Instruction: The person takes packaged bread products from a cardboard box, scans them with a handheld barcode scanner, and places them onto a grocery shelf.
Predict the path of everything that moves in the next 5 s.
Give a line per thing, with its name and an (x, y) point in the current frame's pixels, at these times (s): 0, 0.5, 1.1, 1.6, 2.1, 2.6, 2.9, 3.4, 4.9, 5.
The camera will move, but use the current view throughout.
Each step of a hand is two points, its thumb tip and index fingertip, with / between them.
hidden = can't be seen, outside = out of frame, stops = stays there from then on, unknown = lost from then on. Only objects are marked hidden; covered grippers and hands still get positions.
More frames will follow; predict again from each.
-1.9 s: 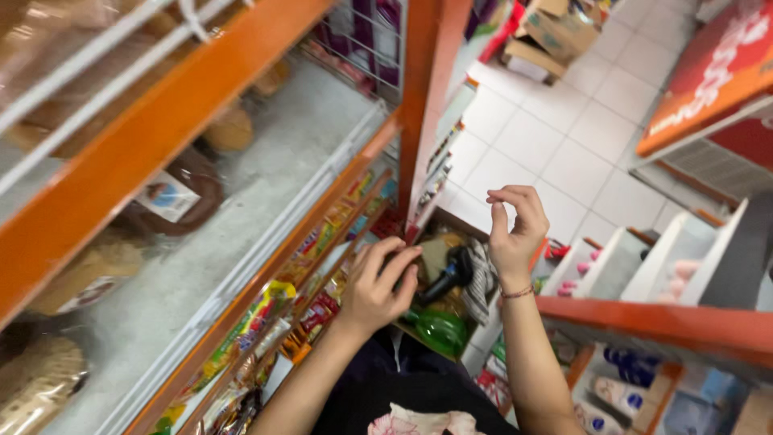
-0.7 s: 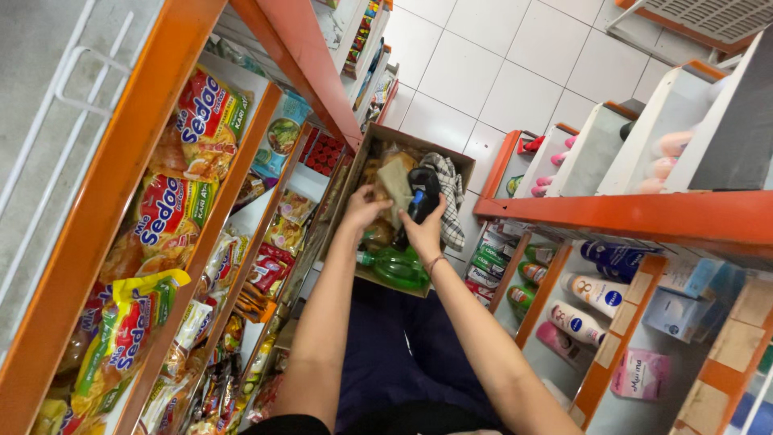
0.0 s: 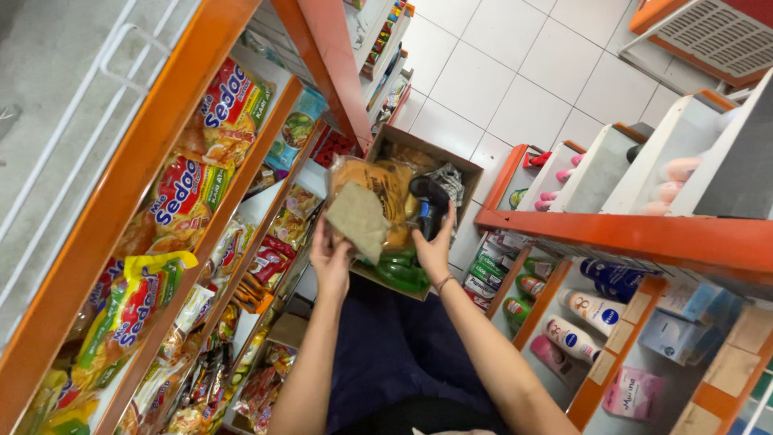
square BreadMart bread pack: (377, 203) (365, 233) (393, 257) (414, 255) (497, 233) (512, 241) (507, 237) (470, 215) (494, 240) (486, 241)
black handheld barcode scanner: (429, 203) (421, 194) hidden hidden (425, 205) (433, 203) (420, 212) (446, 307) (419, 215) (419, 215)
olive green cloth: (359, 219) (329, 243) (368, 232) (391, 224) (373, 215) (367, 222) stops
left hand: (348, 242)/(324, 213) (308, 256)/(308, 230) (336, 216)/(350, 198) (376, 222)/(362, 205) (368, 220)/(356, 198) (443, 228)/(421, 203) (410, 220)/(420, 214) (449, 349)/(448, 313) (403, 239)/(397, 217) (407, 227)/(402, 213)
right hand: (416, 230)/(452, 198) (411, 221)/(423, 193) (417, 237)/(413, 212) (438, 241)/(438, 223) (535, 242)/(537, 229) (552, 252)/(551, 238) (547, 248)/(546, 235) (512, 222)/(512, 209) (527, 243)/(536, 228) (521, 240)/(526, 227)

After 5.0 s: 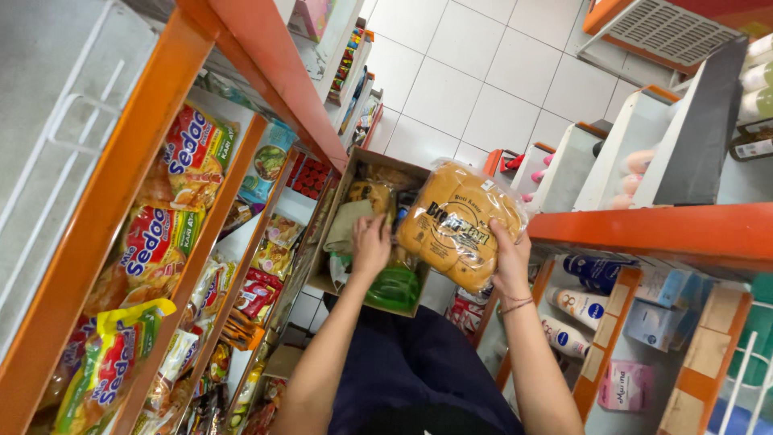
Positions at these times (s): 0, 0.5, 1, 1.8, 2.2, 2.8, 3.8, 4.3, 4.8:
square BreadMart bread pack: (463, 226) (366, 250) outside hidden hidden hidden hidden hidden hidden
left hand: (388, 225)/(381, 213) (312, 336)/(267, 254) outside unknown
right hand: (494, 220)/(497, 207) (444, 331)/(442, 215) outside/(109, 356) unknown

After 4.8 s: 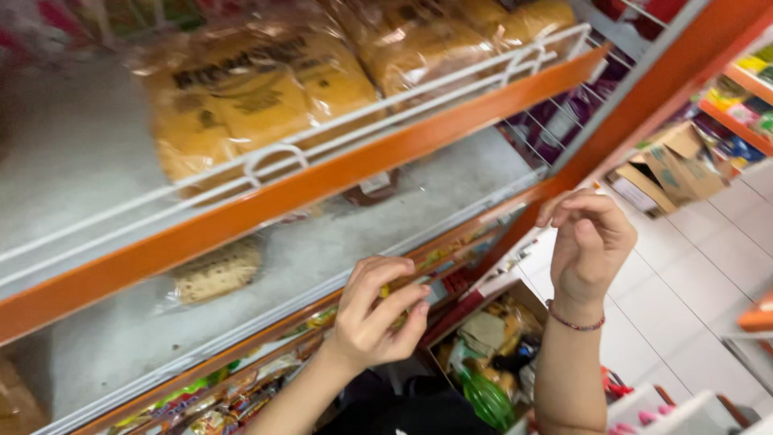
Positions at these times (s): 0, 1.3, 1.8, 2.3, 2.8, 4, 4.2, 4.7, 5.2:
long Breadmart bread pack: (507, 331) (516, 297) (512, 298) (568, 291) (583, 294) (598, 298) (610, 291) (584, 322) (590, 339)
olive green cloth: (482, 332) (513, 283) (509, 276) (575, 250) (634, 304) (580, 341) (612, 353) (605, 290) (616, 265)
left hand: (423, 298)/(420, 287) (508, 308)/(520, 286) (504, 288)/(505, 275) (570, 279)/(560, 248) (612, 326)/(626, 296) (602, 385)/(591, 332) (608, 396)/(631, 363) (593, 334)/(622, 312) (600, 283)/(625, 274)
right hand: (585, 222)/(565, 212) (521, 289)/(522, 289) (514, 285)/(515, 289) (559, 295)/(575, 281) (597, 339)/(570, 303) (632, 287)/(604, 265) (674, 316)/(603, 277) (636, 331)/(585, 302) (633, 347)/(595, 317)

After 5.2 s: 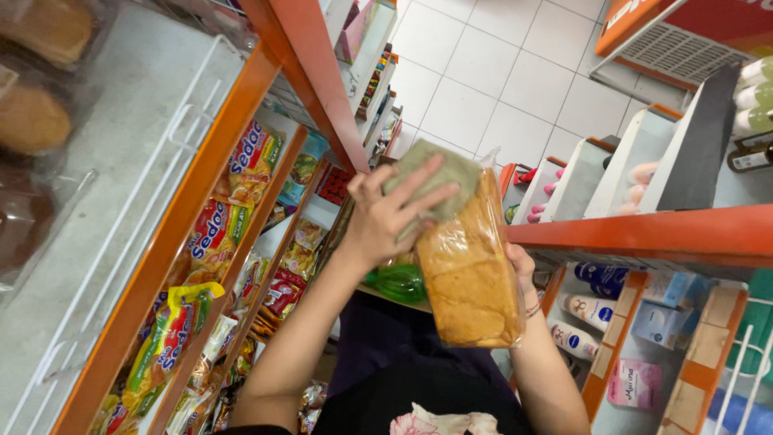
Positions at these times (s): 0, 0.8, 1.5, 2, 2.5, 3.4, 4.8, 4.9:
long Breadmart bread pack: (467, 256) (510, 282) (503, 248) (505, 239) (477, 226) (462, 202) (495, 294) (490, 297)
olive green cloth: (432, 185) (416, 248) stops
black-and-white checkered cloth: hidden (448, 208) (490, 251) (494, 281) (462, 285) (432, 282) (432, 173) (410, 185)
left hand: (433, 210)/(452, 185) (452, 223)/(435, 205) (506, 313)/(520, 269) (515, 349)/(539, 302) (487, 357)/(499, 312) (472, 333)/(459, 297) (452, 181)/(440, 166) (430, 190)/(395, 174)
right hand: (508, 246)/(465, 225) (542, 275)/(519, 260) (535, 257)/(505, 243) (541, 241)/(498, 219) (521, 233)/(483, 203) (505, 224)/(499, 169) (533, 292)/(499, 269) (526, 296)/(494, 273)

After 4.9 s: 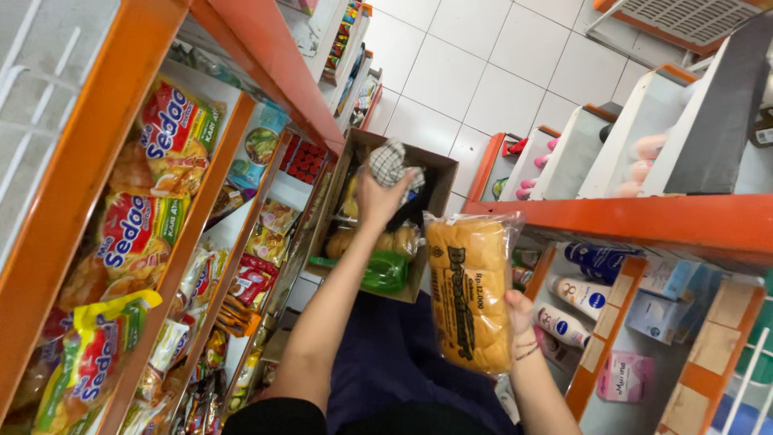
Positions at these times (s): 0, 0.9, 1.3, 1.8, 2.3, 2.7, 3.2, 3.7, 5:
long Breadmart bread pack: (471, 291) (481, 236) (512, 241) (500, 247) (497, 231) (484, 219) (488, 217) (476, 227) outside
black handheld barcode scanner: hidden hidden (425, 210) (426, 211) (431, 277) (435, 305) (410, 274) (380, 229) hidden
black-and-white checkered cloth: (393, 166) (373, 207) stops
left hand: (413, 173)/(375, 153) (420, 229)/(413, 208) (421, 224)/(415, 211) (422, 232)/(413, 208) (434, 311)/(427, 281) (443, 334)/(437, 299) (411, 311)/(402, 270) (384, 248)/(364, 225) outside
right hand: (508, 293)/(477, 266) (570, 263)/(515, 236) (567, 275)/(548, 248) (554, 276)/(535, 254) (558, 267)/(530, 240) (549, 258)/(526, 225) (551, 254)/(528, 223) (538, 260)/(515, 230) outside/(92, 345)

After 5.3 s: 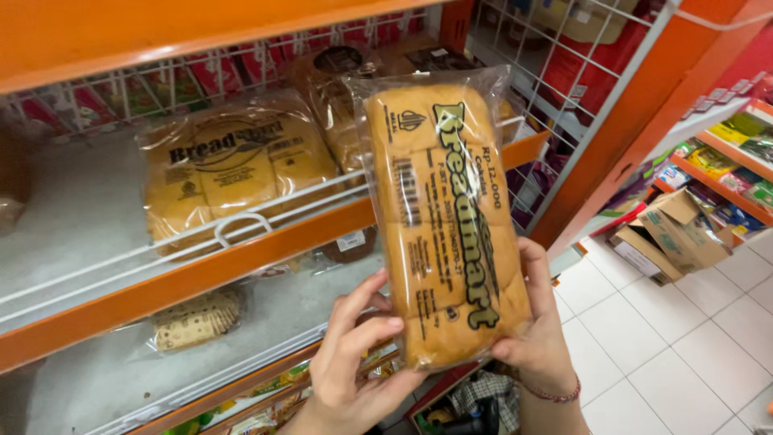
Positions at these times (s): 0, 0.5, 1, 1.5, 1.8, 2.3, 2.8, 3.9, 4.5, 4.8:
long Breadmart bread pack: (442, 221) (414, 165) (442, 138) (435, 112) (432, 119) (437, 127) (436, 124) hidden hidden hidden
black handheld barcode scanner: (473, 419) (473, 419) (473, 419) (473, 419) (473, 419) (473, 419) (473, 419) (473, 419) (492, 365) (493, 372)
left hand: (435, 354)/(392, 313) (414, 265)/(376, 219) (424, 214)/(405, 196) (437, 213)/(421, 167) (448, 232)/(419, 170) (437, 246)/(423, 177) (442, 256)/(431, 189) (460, 375)/(477, 349) (486, 387)/(484, 360) (491, 389)/(484, 359)
right hand: (494, 345)/(505, 238) (474, 229)/(469, 172) (482, 203)/(496, 170) (472, 152)/(506, 126) (464, 163)/(487, 138) (435, 193)/(458, 150) (433, 190)/(461, 141) (549, 329)/(554, 311) (537, 379)/(539, 370) (527, 373)/(545, 360)

